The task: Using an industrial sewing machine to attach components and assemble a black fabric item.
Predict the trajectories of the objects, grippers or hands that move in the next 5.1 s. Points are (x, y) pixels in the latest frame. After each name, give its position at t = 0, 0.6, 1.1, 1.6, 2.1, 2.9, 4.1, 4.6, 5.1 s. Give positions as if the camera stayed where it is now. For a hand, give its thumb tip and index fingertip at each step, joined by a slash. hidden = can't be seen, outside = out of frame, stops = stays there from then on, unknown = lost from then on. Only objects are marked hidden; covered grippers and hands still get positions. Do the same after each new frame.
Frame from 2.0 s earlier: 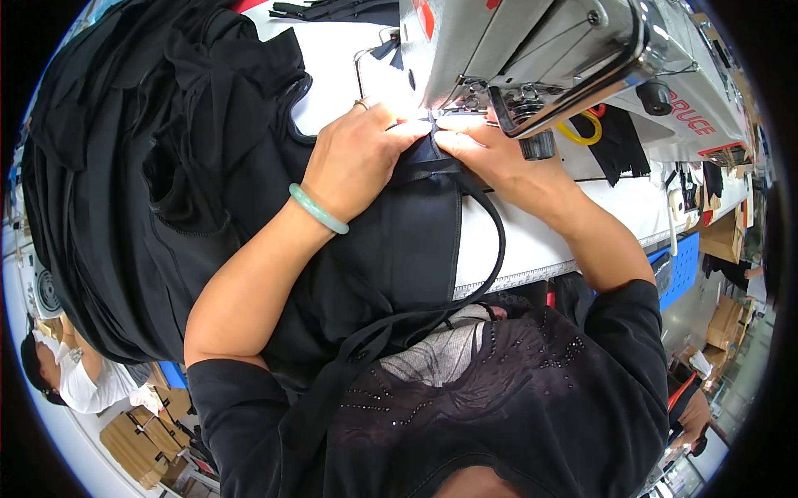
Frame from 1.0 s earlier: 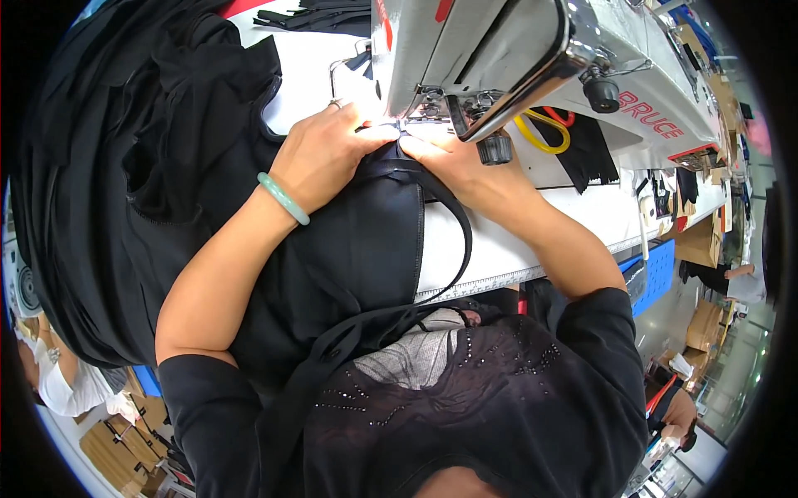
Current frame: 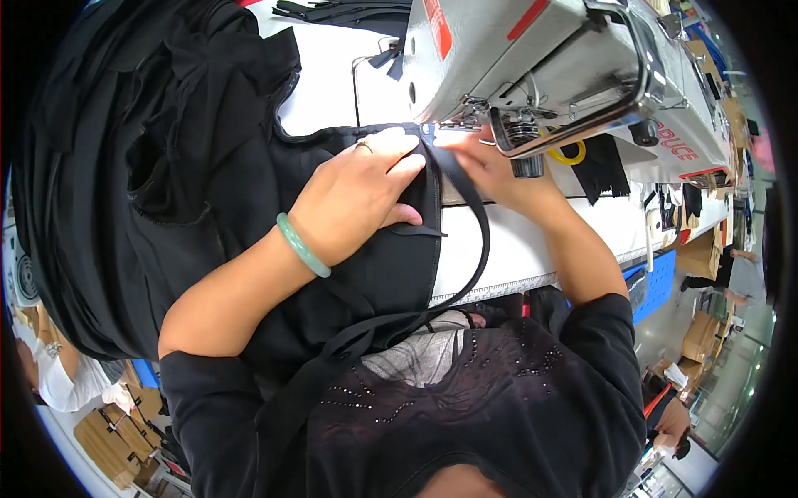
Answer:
black garment: (334, 284) (340, 279) (339, 271) (340, 295) (331, 292) (320, 286) (295, 231) (319, 263) (298, 229)
long black zipper: (481, 261) (478, 263) (474, 258) (475, 260) (475, 266) (474, 268) (468, 276) (441, 263) (439, 258)
left hand: (413, 215)/(413, 164) (409, 214)/(421, 152) (414, 204)/(424, 138) (430, 213)/(419, 155) (428, 215)/(421, 145) (421, 212)/(415, 151) (417, 212)/(424, 171) (412, 166)/(419, 152) (404, 267)/(419, 225)
right hand: (453, 156)/(449, 145) (454, 177)/(449, 165) (449, 156)/(450, 153) (442, 147)/(450, 147) (440, 148)/(440, 135) (454, 157)/(450, 148) (456, 198)/(446, 188) (452, 168)/(455, 163) (470, 160)/(454, 153)

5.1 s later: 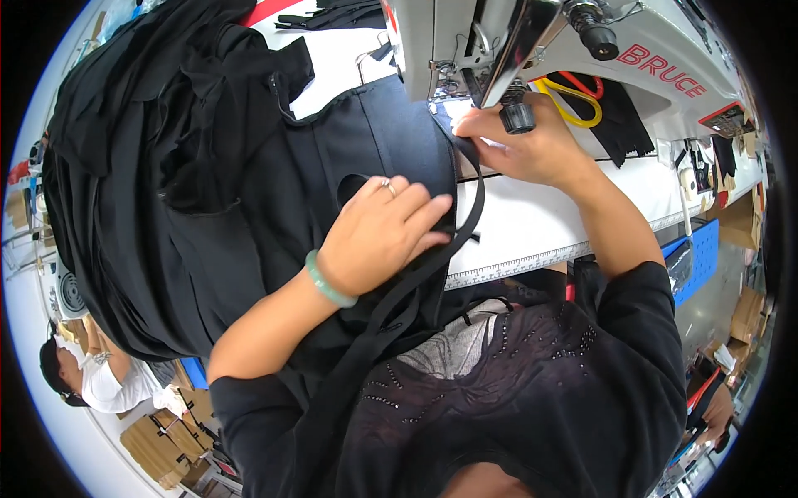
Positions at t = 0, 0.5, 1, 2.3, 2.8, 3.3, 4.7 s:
black garment: (324, 218) (321, 217) (322, 233) (325, 282) (329, 314) (340, 320) (327, 297)
long black zipper: (464, 234) (476, 246) (480, 258) (397, 228) (408, 291) (439, 264) (399, 304)
left hand: (431, 247)/(440, 204) (434, 233)/(445, 184) (431, 200)/(445, 161) (374, 402)/(375, 399) (418, 352)/(390, 320) (454, 347)/(484, 343) (423, 371)/(391, 401)
right hand: (483, 134)/(463, 128) (477, 159)/(467, 148) (479, 186)/(478, 180) (406, 332)/(395, 324) (445, 336)/(431, 343) (457, 322)/(477, 312) (412, 342)/(429, 325)

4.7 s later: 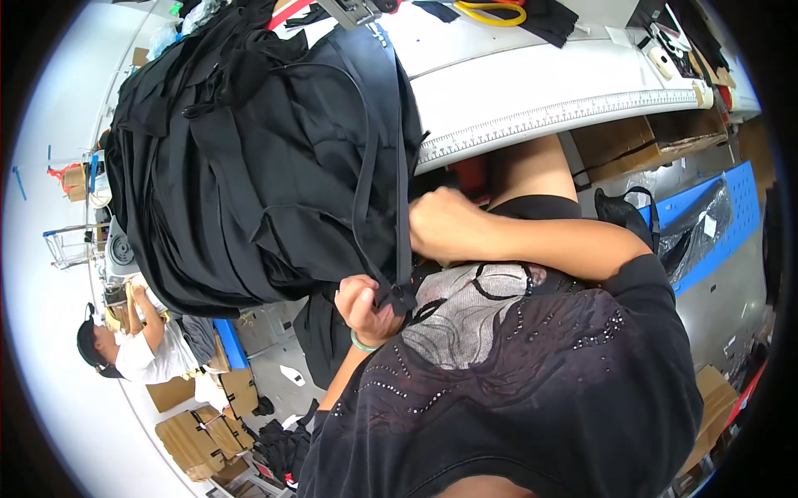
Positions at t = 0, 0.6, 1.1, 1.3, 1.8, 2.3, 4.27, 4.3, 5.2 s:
black garment: (312, 181) (282, 190) (299, 195) (268, 192) (292, 141) (295, 120) (297, 129) (295, 127) (276, 101)
long black zipper: (401, 230) (418, 44) (456, 128) (456, 128) (456, 128) (456, 128) (455, 107) (458, 108) (452, 99)
left hand: (414, 279)/(362, 282) (399, 246)/(385, 223) (161, 277)/(142, 275) (69, 184)/(59, 174) (380, 246)/(366, 241) (302, 170)/(276, 149) (219, 109)/(218, 98) (230, 106)/(231, 94) (408, 106)/(413, 97)
right hand: (398, 241)/(415, 226) outside/(202, 22) (369, 197)/(380, 222) (365, 246)/(384, 277) (415, 232)/(399, 189) (391, 153)/(376, 130) (466, 71)/(425, 63) (459, 69)/(417, 62) (437, 56)/(416, 51)

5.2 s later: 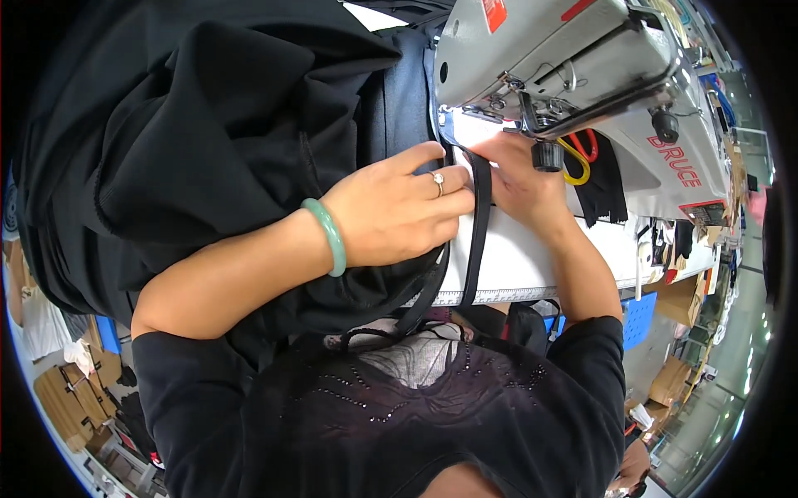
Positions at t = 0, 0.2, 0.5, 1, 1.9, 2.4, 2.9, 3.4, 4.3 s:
black garment: (274, 149) (274, 149) (274, 149) (275, 135) (281, 126) (275, 121) (279, 92) (270, 101) (258, 110)
long black zipper: (479, 237) (482, 240) (493, 244) (494, 241) (455, 249) (450, 248) (453, 236) (475, 250) (458, 253)
left hand: (432, 226)/(444, 218) (424, 238)/(444, 221) (68, 195)/(111, 115) (405, 208)/(433, 168) (404, 218)/(441, 180) (405, 198)/(439, 180) (423, 249)/(429, 192) (385, 232)/(426, 200) (393, 201)/(433, 170)
right hand: (486, 165)/(474, 152) (481, 159)/(477, 144) (477, 163)/(471, 151) (489, 167)/(478, 154) (476, 215)/(460, 200) (468, 218)/(456, 203) (464, 192)/(456, 172) (475, 183)/(468, 170) (470, 197)/(455, 183)

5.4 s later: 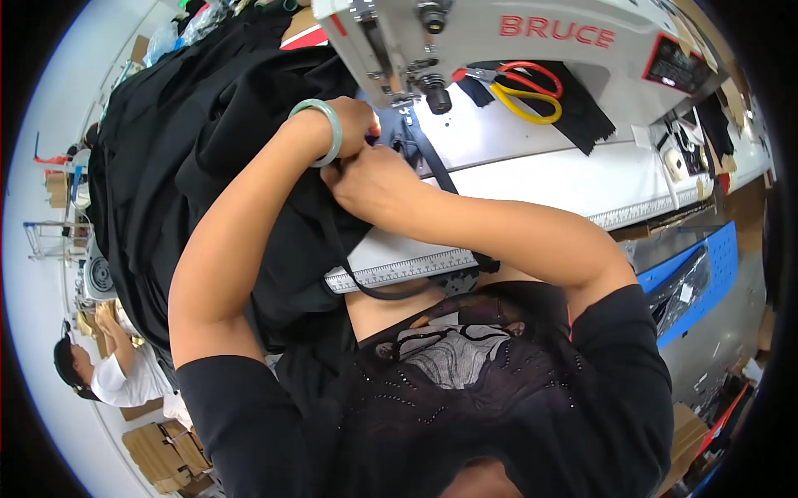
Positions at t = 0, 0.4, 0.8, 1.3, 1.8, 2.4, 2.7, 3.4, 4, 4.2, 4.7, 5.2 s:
black garment: (274, 174) (274, 169) (278, 177) (289, 172) (288, 159) (299, 169) (295, 172) (296, 170) (288, 165) stops
long black zipper: (446, 187) (446, 187) (446, 187) (446, 187) (446, 187) (459, 222) (451, 218) (455, 218) (457, 218) (467, 216) (484, 192) (471, 203)
left hand: (357, 141)/(367, 132) (329, 184)/(362, 124) (402, 187)/(413, 167) (402, 179)/(396, 167) (390, 170)/(386, 166) (423, 247)/(417, 180) (412, 234)/(417, 180) (420, 224)/(421, 163) (414, 192)/(410, 146) (414, 197)/(411, 150) (400, 200)/(417, 159) (407, 186)/(409, 165)
right hand: (346, 187)/(344, 171) (433, 261)/(416, 248) (429, 246)/(407, 235) (452, 170)/(430, 158) (452, 179)/(420, 163) (467, 191)/(440, 178) (471, 169)/(437, 164) (463, 179)/(443, 170) (455, 156)/(431, 144) (453, 158)/(437, 144) (457, 150)/(444, 142) (463, 153)/(442, 144)

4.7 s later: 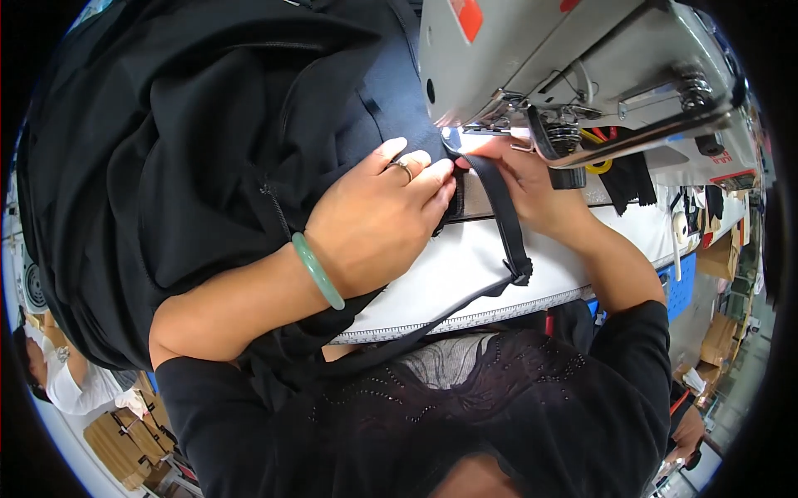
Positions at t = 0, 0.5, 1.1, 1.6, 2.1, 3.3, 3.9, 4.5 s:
black garment: (256, 162) (256, 173) (256, 167) (251, 164) (251, 163) (236, 167) (292, 284) (253, 170)
long black zipper: (510, 234) (499, 250) (499, 256) (495, 258) (494, 264) (487, 242) (572, 175) (572, 175)
left hand: (410, 231)/(443, 182) (430, 222)/(435, 191) (430, 248)/(437, 186) (433, 245)/(443, 177) (437, 232)/(443, 179) (325, 213)/(344, 154) (487, 353)/(499, 356) (249, 210)/(238, 166)
right hand: (485, 173)/(469, 157) (496, 182)/(477, 167) (487, 186)/(469, 169) (490, 199)/(473, 186) (490, 199)/(463, 182) (476, 350)/(499, 311) (479, 287)/(467, 263) (438, 285)/(434, 275)

